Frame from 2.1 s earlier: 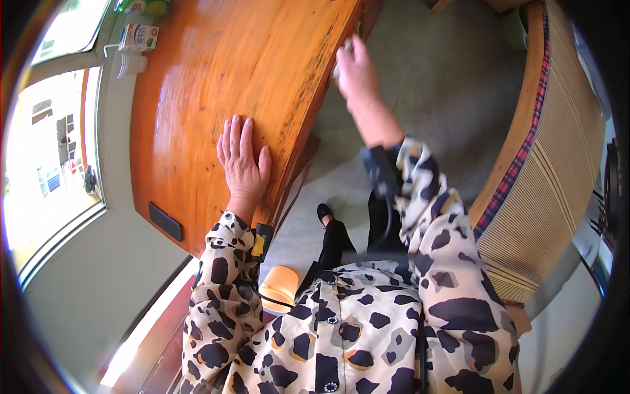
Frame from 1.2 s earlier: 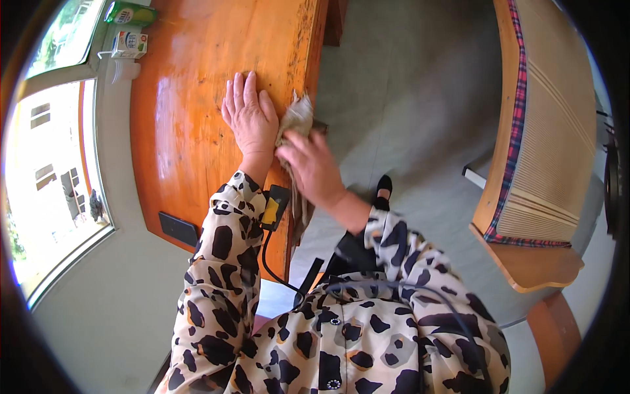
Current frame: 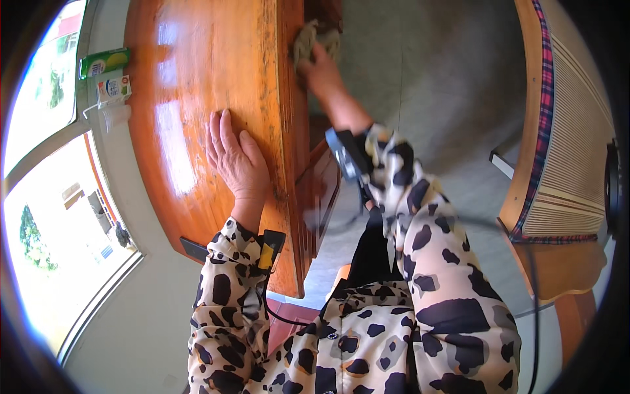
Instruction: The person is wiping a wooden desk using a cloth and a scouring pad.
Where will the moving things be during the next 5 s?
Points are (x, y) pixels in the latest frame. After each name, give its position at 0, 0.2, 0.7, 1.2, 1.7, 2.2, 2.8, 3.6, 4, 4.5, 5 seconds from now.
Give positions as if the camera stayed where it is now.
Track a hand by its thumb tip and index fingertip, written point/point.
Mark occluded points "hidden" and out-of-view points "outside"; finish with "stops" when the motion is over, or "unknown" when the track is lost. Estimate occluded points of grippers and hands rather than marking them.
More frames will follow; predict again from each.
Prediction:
grey-beige frayed cloth: (313, 43) (313, 108) (302, 47) (303, 43) (303, 47) (317, 158) (294, 262) (326, 277) (320, 161) (317, 243) (308, 238)
left hand: (239, 136)/(220, 115) (242, 137)/(223, 116) (242, 139)/(222, 116) (242, 139)/(223, 116) (241, 135)/(222, 112) (236, 129)/(218, 109) (243, 112)/(222, 90) (271, 221)/(259, 204) (266, 227)/(257, 207) (262, 234)/(253, 214) (264, 231)/(253, 211)
right hand: (297, 60)/(300, 41) (306, 94)/(310, 81) (293, 53)/(295, 46) (298, 49)/(297, 47) (302, 53)/(298, 54) (310, 121)/(310, 97) (300, 273)/(286, 265) (326, 277)/(319, 270) (321, 174)/(321, 154) (314, 210)/(312, 194) (305, 251)/(303, 236)

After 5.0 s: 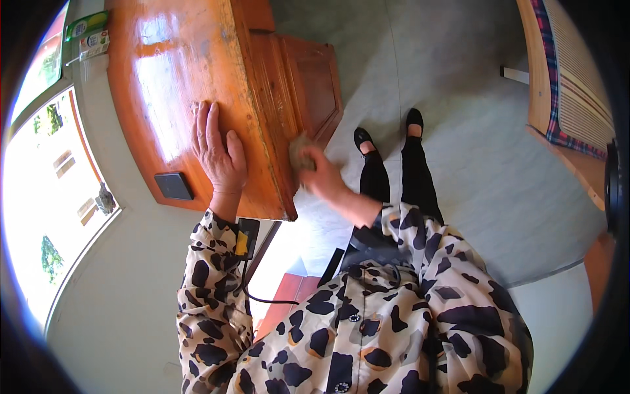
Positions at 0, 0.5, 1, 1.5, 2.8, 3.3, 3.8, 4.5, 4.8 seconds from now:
grey-beige frayed cloth: (300, 154) (296, 89) (300, 89) (291, 83) (306, 95) (283, 169) (273, 123) (264, 111) (238, 80)
left hand: (231, 130)/(215, 104) (229, 131)/(217, 104) (228, 132)/(214, 103) (229, 134)/(215, 104) (235, 136)/(221, 106) (231, 117)/(219, 98) (271, 173)/(257, 157) (307, 207)/(302, 192) (296, 190)/(292, 175)
right hand: (298, 170)/(294, 153) (283, 126)/(281, 111) (277, 110)/(274, 96) (290, 102)/(283, 90) (299, 60)/(288, 51) (279, 156)/(267, 145) (285, 146)/(268, 143) (263, 128)/(256, 127) (235, 90)/(230, 88)

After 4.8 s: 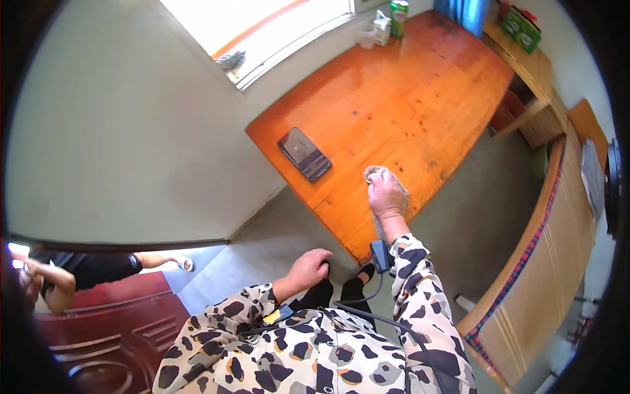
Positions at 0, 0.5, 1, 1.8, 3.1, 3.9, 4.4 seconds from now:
grey-beige frayed cloth: (380, 181) (378, 170) (381, 170) (388, 165) (392, 165) (412, 162) (412, 158)
left hand: (324, 265)/(329, 254) (339, 261)/(341, 247) (331, 211)/(324, 177) (327, 200)/(324, 164) (357, 195)/(363, 162) (368, 167)/(363, 147) (371, 167)/(364, 148)
right hand: (371, 182)/(370, 178) (370, 174)/(369, 170) (373, 178)/(374, 171) (382, 173)/(382, 166) (381, 169)/(383, 165) (402, 167)/(403, 161) (406, 166)/(405, 160)

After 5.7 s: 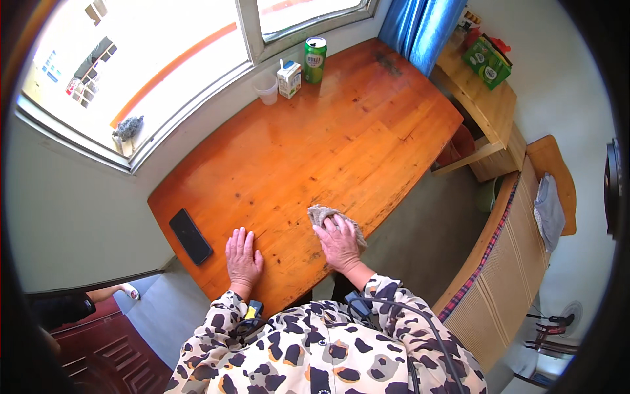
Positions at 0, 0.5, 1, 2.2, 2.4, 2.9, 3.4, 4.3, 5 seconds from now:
grey-beige frayed cloth: (329, 217) (371, 155) (383, 158) (349, 110) (352, 59) (372, 69) (410, 100) (425, 109) (382, 89)
left hand: (256, 253)/(250, 233) (250, 250)/(238, 235) (286, 206)/(273, 188) (328, 143)/(311, 130) (328, 144)/(311, 130) (327, 146)/(310, 132) (323, 143)/(307, 129) (321, 136)/(304, 127) (301, 227)/(284, 216)
right hand: (323, 241)/(319, 224) (375, 172)/(368, 164) (382, 173)/(376, 163) (355, 115)/(346, 112) (359, 69)/(351, 66) (373, 74)/(366, 67) (411, 108)/(405, 105) (428, 121)/(424, 117) (381, 102)/(376, 94)

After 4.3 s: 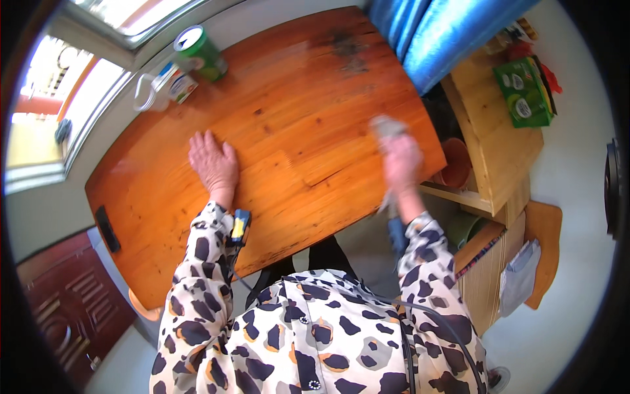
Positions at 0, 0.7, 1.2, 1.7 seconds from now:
grey-beige frayed cloth: (390, 133) (326, 90) (220, 224) (219, 193)
left hand: (225, 145)/(206, 132) (191, 239)/(175, 228) (196, 234)/(179, 223) (195, 234)/(179, 223)
right hand: (387, 152)/(384, 144) (319, 108)/(315, 95) (232, 233)/(223, 230) (223, 206)/(214, 200)

